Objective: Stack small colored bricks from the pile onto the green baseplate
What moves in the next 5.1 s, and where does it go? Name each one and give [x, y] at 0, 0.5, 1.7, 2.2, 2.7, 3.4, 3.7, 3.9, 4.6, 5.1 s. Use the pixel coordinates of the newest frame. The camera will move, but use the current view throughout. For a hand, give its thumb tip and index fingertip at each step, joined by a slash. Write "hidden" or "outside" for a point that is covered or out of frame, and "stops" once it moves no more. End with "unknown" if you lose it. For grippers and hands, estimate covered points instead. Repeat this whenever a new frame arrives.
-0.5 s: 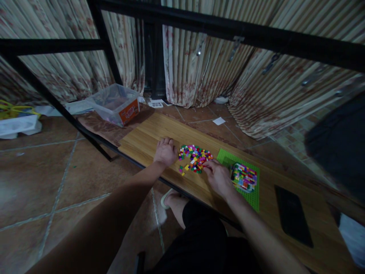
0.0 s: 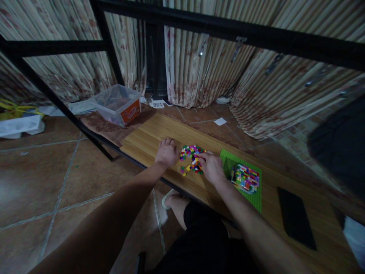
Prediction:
small yellow brick: [188, 168] [188, 168] [188, 168] [188, 168] [188, 168] [193, 165] [202, 172] [205, 177] [204, 173] [200, 166]
right hand: [200, 158]/[196, 158] [204, 164]/[199, 165] [203, 166]/[198, 166] [197, 159]/[194, 159] [194, 166]/[188, 164] [193, 168]/[190, 167] [202, 173]/[198, 171] [207, 179]/[200, 177] [203, 174]/[201, 174] [198, 168]/[198, 164]

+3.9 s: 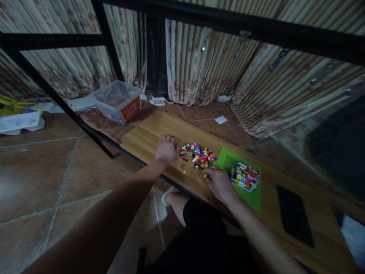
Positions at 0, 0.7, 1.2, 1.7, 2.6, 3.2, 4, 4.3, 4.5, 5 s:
small yellow brick: [205, 175] [204, 171] [200, 163] [199, 160] hidden hidden hidden hidden hidden hidden
right hand: [207, 177]/[200, 175] [203, 172]/[202, 172] [199, 165]/[198, 162] [197, 162]/[197, 160] [194, 157]/[190, 153] [194, 154]/[189, 151] [197, 147]/[194, 147] [192, 147]/[190, 145] [193, 147]/[191, 147] [197, 148]/[198, 145]

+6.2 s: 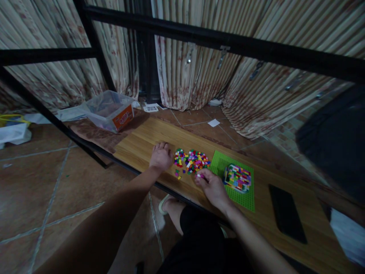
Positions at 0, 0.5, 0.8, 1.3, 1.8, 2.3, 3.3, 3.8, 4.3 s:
small pink brick: [201, 176] [195, 170] [195, 168] [190, 165] hidden hidden hidden hidden hidden
right hand: [197, 177]/[196, 177] [195, 171]/[191, 170] [195, 170]/[190, 170] [191, 164]/[185, 164] [184, 165]/[183, 162] [197, 158]/[192, 157] [196, 165]/[192, 162] [196, 166]/[193, 165] [194, 167]/[190, 168]

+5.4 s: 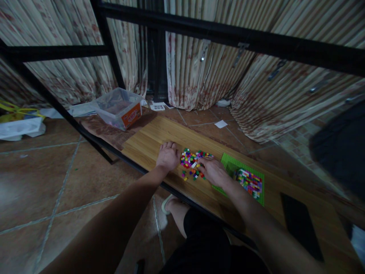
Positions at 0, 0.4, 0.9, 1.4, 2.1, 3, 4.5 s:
tiny toy brick: hidden hidden hidden hidden [207, 154] [214, 165] [264, 189]
right hand: [199, 167]/[197, 167] [205, 164]/[201, 165] [201, 166]/[197, 164] [214, 159]/[210, 159] [210, 158]/[203, 156] [218, 167]/[211, 167] [267, 191]/[260, 188]

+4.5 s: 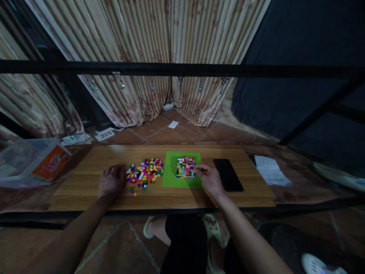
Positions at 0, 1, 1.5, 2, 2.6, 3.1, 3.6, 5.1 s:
green baseplate with brick structure: [182, 169] [182, 169] [182, 170] [180, 171] [182, 170] [185, 181] [183, 184] [183, 184]
tiny toy brick: [194, 167] [191, 168] [196, 171] [168, 187] hidden hidden [186, 194] [198, 185]
right hand: [195, 168]/[193, 168] [191, 169]/[191, 168] [194, 171]/[195, 169] [168, 190]/[166, 187] [190, 188]/[193, 180] [204, 201]/[199, 193] [190, 204]/[185, 195] [199, 186]/[197, 185]

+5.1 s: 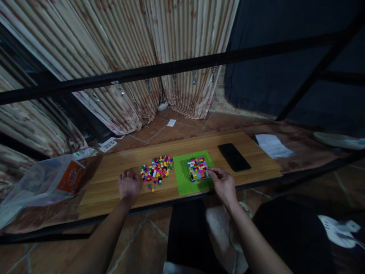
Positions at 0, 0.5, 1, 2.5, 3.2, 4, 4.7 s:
right hand: [209, 170]/[208, 170] [206, 169]/[204, 168] [208, 168]/[206, 167] [169, 188]/[163, 188] [166, 185]/[161, 188] [165, 184]/[159, 186] [169, 185]/[163, 181]

